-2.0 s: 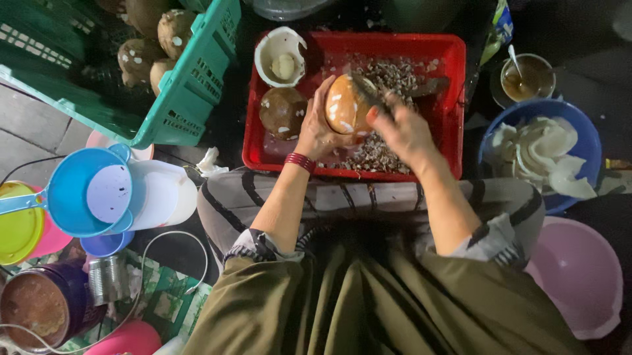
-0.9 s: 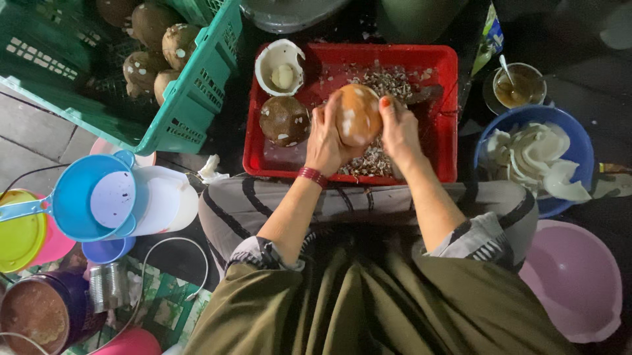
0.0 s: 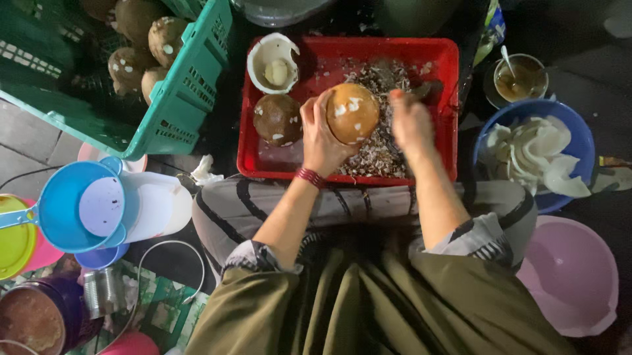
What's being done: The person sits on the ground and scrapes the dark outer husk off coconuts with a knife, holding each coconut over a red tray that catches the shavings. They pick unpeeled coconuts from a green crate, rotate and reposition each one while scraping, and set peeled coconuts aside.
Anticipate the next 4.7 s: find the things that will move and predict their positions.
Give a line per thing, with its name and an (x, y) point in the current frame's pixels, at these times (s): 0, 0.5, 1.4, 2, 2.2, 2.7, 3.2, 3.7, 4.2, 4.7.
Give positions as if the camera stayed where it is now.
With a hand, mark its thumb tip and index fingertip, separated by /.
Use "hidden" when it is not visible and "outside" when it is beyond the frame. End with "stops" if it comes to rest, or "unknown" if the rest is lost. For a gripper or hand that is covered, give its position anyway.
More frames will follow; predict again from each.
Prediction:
light brown coconut with white patches: (352, 113) (333, 115) (342, 115) (340, 124) (339, 124) (345, 126) (345, 124) (345, 125) (346, 123) (346, 120)
small metal peeling knife: hidden hidden hidden (385, 92) (367, 104) (369, 103) (370, 102) (372, 101) hidden hidden
left hand: (358, 144)/(329, 92) (343, 141)/(323, 92) (353, 145)/(334, 90) (353, 157)/(319, 97) (349, 154)/(328, 98) (348, 154)/(334, 109) (358, 147)/(334, 96) (344, 159)/(340, 95) (352, 155)/(341, 100) (358, 149)/(332, 91)
right hand: (405, 97)/(403, 127) (428, 119)/(447, 102) (394, 135)/(411, 104) (379, 111)/(380, 98) (372, 114)/(364, 105) (359, 118)/(355, 111) (359, 119)/(355, 106) (369, 108)/(362, 102) (364, 109)/(357, 101) (361, 111)/(360, 101)

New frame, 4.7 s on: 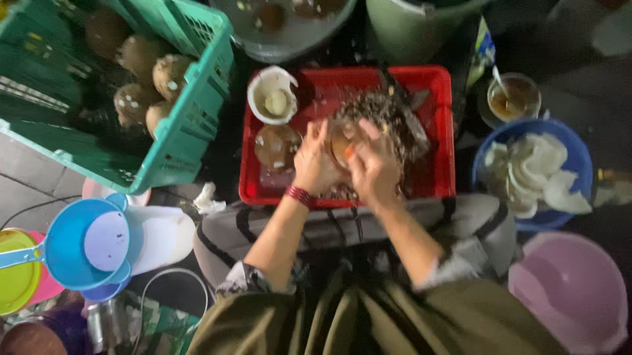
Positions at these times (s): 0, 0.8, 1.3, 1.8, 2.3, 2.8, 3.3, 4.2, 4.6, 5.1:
small metal peeling knife: hidden hidden hidden hidden hidden (395, 37) outside hidden hidden (379, 156)
left hand: (358, 171)/(331, 116) (361, 163)/(339, 123) (354, 173)/(344, 121) (356, 171)/(345, 121) (454, 220)/(450, 191) (462, 344)/(472, 342) (416, 304)/(435, 291) (365, 172)/(345, 125) (358, 179)/(344, 132) (364, 180)/(351, 122)
right hand: (359, 135)/(358, 124) (367, 138)/(363, 137) (366, 129)/(364, 122) (368, 125)/(365, 122) (377, 76)/(382, 85) (391, 21)/(389, 33) outside (366, 141)/(362, 135) (372, 130)/(365, 127) (376, 133)/(366, 136)

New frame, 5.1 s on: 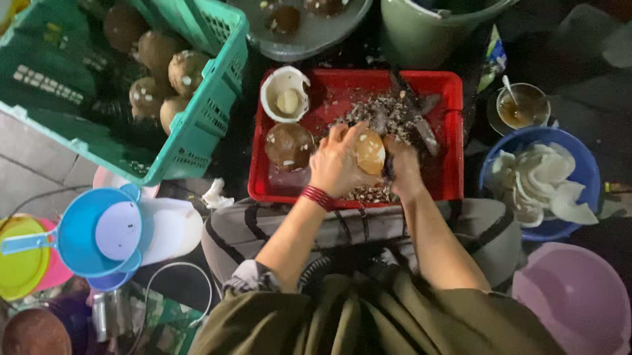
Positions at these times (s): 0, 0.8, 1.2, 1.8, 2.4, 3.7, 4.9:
small metal peeling knife: (387, 160) (355, 137) (399, 120) (385, 120) (371, 120) (386, 132) (386, 121)
left hand: (372, 182)/(362, 124) (365, 161)/(364, 127) (366, 176)/(352, 118) (368, 180)/(350, 122) (355, 184)/(347, 128) (364, 176)/(354, 121) (363, 176)/(362, 126)

